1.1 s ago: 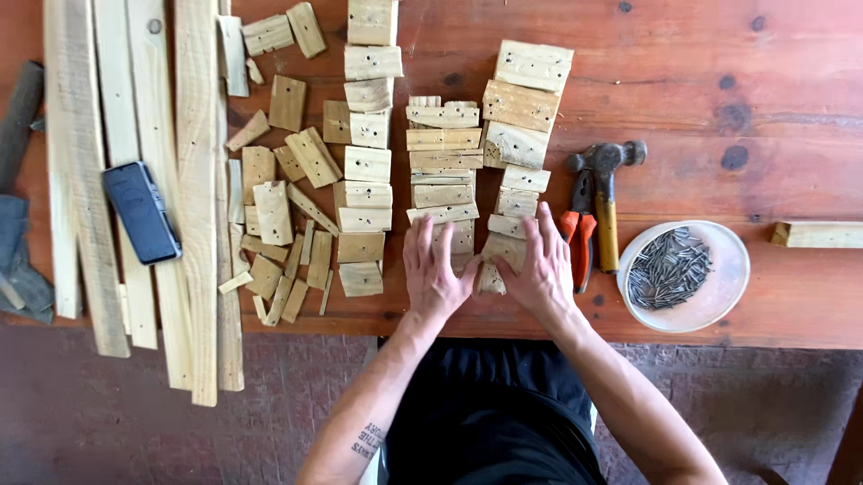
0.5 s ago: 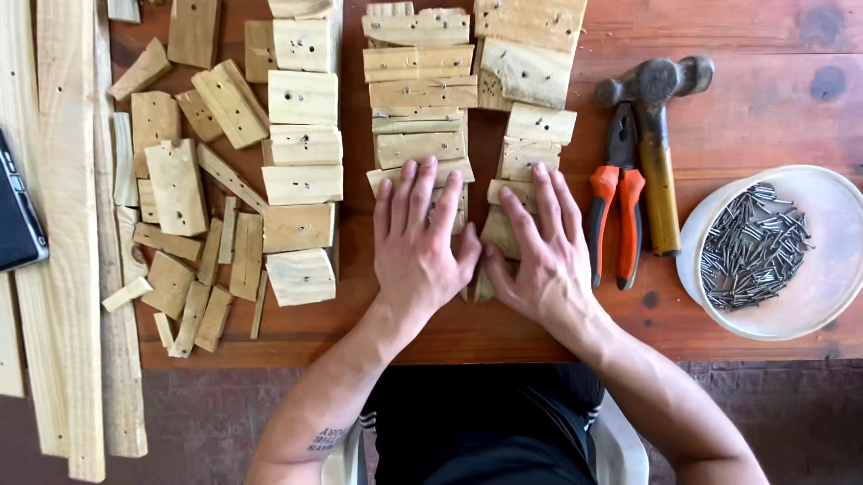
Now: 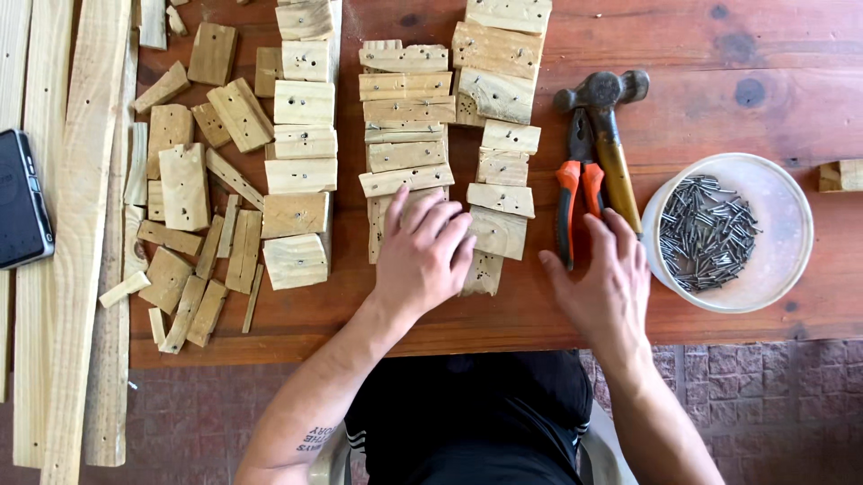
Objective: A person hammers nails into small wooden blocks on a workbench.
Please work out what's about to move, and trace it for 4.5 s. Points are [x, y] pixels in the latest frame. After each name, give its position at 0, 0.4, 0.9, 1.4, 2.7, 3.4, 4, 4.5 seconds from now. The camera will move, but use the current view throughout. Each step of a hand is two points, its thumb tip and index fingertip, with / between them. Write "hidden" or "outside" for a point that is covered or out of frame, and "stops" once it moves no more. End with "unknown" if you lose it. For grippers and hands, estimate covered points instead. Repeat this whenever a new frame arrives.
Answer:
orange-handled pliers: [580, 175] [580, 175] [580, 175] [580, 175] [549, 313] [600, 269] [566, 178] [561, 177]
plastic bowl of nails: [727, 232] [727, 232] [691, 285] [675, 233] [679, 227] stops
hammer with yellow handle: [610, 145] [610, 145] [610, 145] [589, 141] [592, 121] stops
left hand: [474, 237]/[471, 217] [499, 241]/[497, 229] [494, 231]/[497, 226] [486, 233]/[496, 223] [504, 321]/[546, 287] [595, 323]/[588, 211] [538, 226]/[524, 162] [527, 226]/[499, 187]
right hand: [543, 255]/[591, 217] [614, 261]/[662, 228] [611, 297]/[618, 278] [569, 258]/[576, 229] [615, 398]/[612, 383] [730, 290]/[665, 251] [650, 153]/[593, 129] [552, 178]/[586, 110]

